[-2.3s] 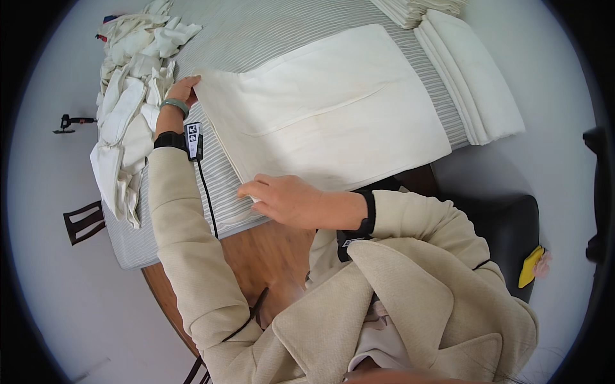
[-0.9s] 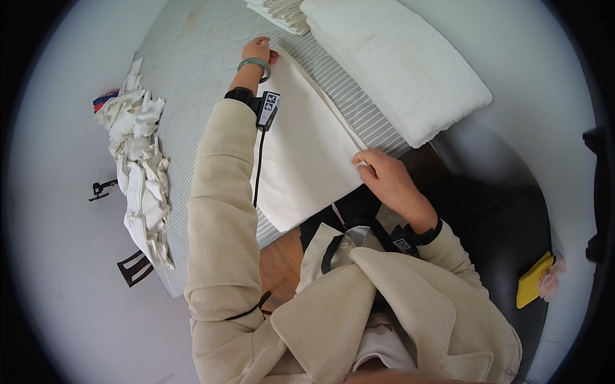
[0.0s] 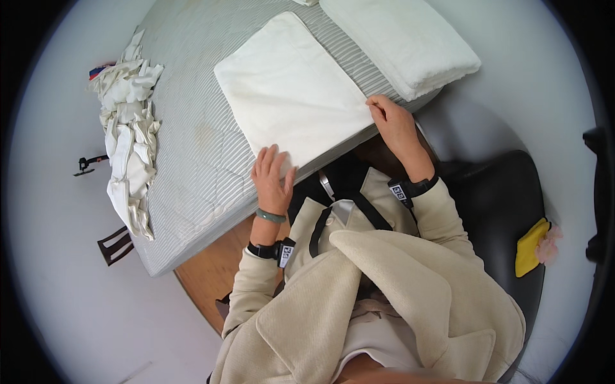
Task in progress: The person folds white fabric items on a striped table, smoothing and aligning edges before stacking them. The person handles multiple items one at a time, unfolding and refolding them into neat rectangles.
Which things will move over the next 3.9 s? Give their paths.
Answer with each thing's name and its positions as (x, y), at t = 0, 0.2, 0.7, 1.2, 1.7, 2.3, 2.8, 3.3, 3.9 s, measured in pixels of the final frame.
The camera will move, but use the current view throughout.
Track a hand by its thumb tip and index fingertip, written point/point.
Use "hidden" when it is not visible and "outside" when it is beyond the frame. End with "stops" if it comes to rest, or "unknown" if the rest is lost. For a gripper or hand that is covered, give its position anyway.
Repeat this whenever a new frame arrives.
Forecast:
left hand: (292, 169)/(285, 153) (295, 176)/(288, 160) (287, 115)/(278, 96) (256, 77)/(249, 65) (291, 122)/(280, 101) (292, 163)/(274, 143) (294, 168)/(281, 147) (267, 166)/(265, 154) (283, 176)/(281, 161)
right hand: (373, 107)/(371, 101) (374, 105)/(373, 96) (306, 146)/(297, 121) (313, 148)/(304, 124) (321, 140)/(311, 117) (277, 145)/(266, 131) (242, 96)/(238, 87) (296, 134)/(281, 121) (374, 123)/(362, 103)

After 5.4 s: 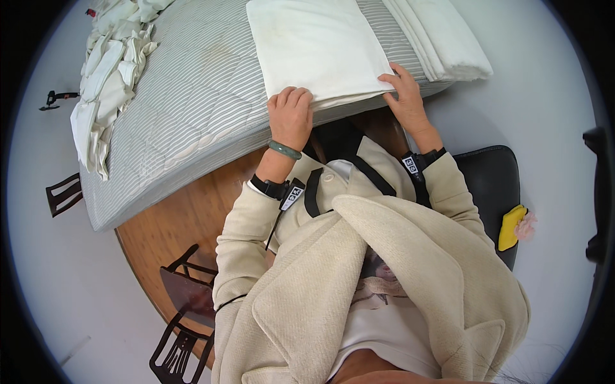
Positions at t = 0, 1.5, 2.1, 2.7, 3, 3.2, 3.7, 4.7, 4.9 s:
white rectangular cloth: (317, 46) (315, 57) (312, 46) (313, 64) (305, 55) (300, 51) (302, 47) (298, 43) (298, 43)
left hand: (308, 108)/(312, 96) (272, 130)/(280, 115) (275, 121)/(278, 110) (256, 137)/(257, 130) (229, 102)/(229, 96) (220, 53)/(222, 52) (240, 26)/(242, 30) (250, 73)/(240, 57) (253, 77)/(244, 60)
right hand: (387, 92)/(383, 80) (394, 99)/(392, 79) (387, 95)/(378, 80) (398, 97)/(399, 86) (388, 61)/(390, 48) (367, 25)/(372, 7) (344, 20)/(354, 3) (350, 35)/(350, 21) (351, 41)/(348, 31)

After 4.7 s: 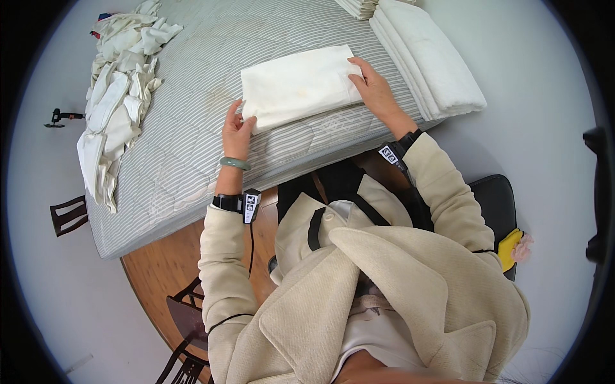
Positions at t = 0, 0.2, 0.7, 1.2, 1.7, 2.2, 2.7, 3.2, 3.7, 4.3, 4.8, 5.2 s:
white rectangular cloth: (301, 87) (301, 87) (300, 87) (304, 85) (304, 85) (304, 85) (304, 85) (304, 85) (301, 83) (310, 77) (309, 80) (308, 81)
left hand: (255, 120)/(245, 102) (258, 123)/(249, 105) (257, 121)/(249, 104) (289, 110)/(282, 93) (289, 110)/(271, 95) (291, 110)/(275, 95) (313, 104)/(300, 88) (254, 113)/(251, 103) (258, 132)/(260, 119) (263, 126)/(263, 110) (272, 128)/(268, 113) (261, 133)/(258, 122)
right hand: (351, 80)/(351, 65) (352, 86)/(349, 75) (354, 86)/(351, 78) (291, 112)/(295, 91) (338, 83)/(348, 65) (318, 74)/(324, 57) (318, 98)/(315, 80) (332, 87)/(335, 68) (326, 90)/(325, 72) (297, 112)/(289, 94) stops

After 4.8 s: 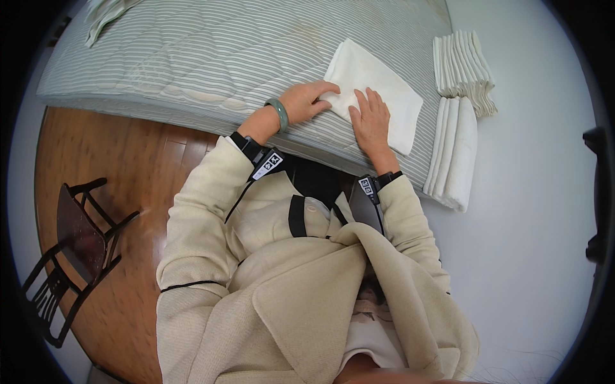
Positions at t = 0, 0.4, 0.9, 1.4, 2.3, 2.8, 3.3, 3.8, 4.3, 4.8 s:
white rectangular cloth: (373, 94) (371, 94) (372, 94) (372, 94) (372, 93) (371, 95) (364, 94) (360, 93) (353, 97) (393, 94)
left hand: (329, 104)/(338, 90) (314, 98)/(320, 87) (316, 94)/(320, 92) (317, 98)/(318, 94) (319, 103)/(316, 96) (318, 98)/(318, 95) (310, 92)/(304, 91) (316, 89)/(301, 89) (306, 56)/(302, 56) (364, 39)/(357, 31)

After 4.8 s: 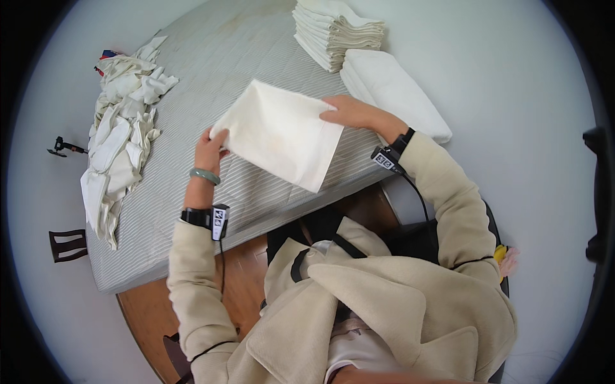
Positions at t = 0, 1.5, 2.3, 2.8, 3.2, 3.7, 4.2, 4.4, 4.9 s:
white rectangular cloth: (281, 132) (339, 15) (339, 14) (335, 9) stops
left hand: (225, 129)/(223, 125) outside outside outside (303, 8)/(295, 1) (298, 104)/(283, 94) (283, 118)/(280, 112) (285, 118)/(284, 113) (287, 119)/(290, 113)
right hand: (323, 116)/(318, 108) (349, 23)/(353, 20) (347, 21)/(343, 15) (336, 14)/(335, 9) (330, 18)/(330, 15) (323, 10)/(321, 11) (313, 12)/(320, 2) (315, 11)/(322, 1) (321, 2)/outside

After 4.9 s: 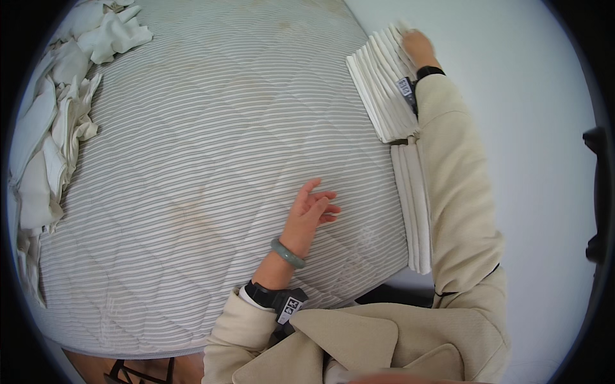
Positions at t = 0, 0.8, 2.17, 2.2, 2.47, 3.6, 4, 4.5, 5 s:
small cream-white cloth: (36, 190) (36, 190) (36, 190) (36, 190) (36, 190) (36, 190) (46, 202) (109, 266) (287, 269)
left hand: (324, 198)/(321, 180) (325, 191)/(325, 179) (302, 196)/(296, 181) (293, 199)/(286, 183) (186, 222)/(183, 209) (89, 201)/(76, 190) (62, 207)/(62, 201) (145, 249)/(147, 241) (278, 285)/(277, 270)
right hand: (399, 35)/(406, 33) (433, 91)/(442, 75) (307, 200)/(311, 176) (306, 204)/(310, 181) (304, 213)/(309, 191) (321, 208)/(321, 189) (322, 211)/(320, 192) (318, 206)/(318, 187) (314, 225)/(317, 206)

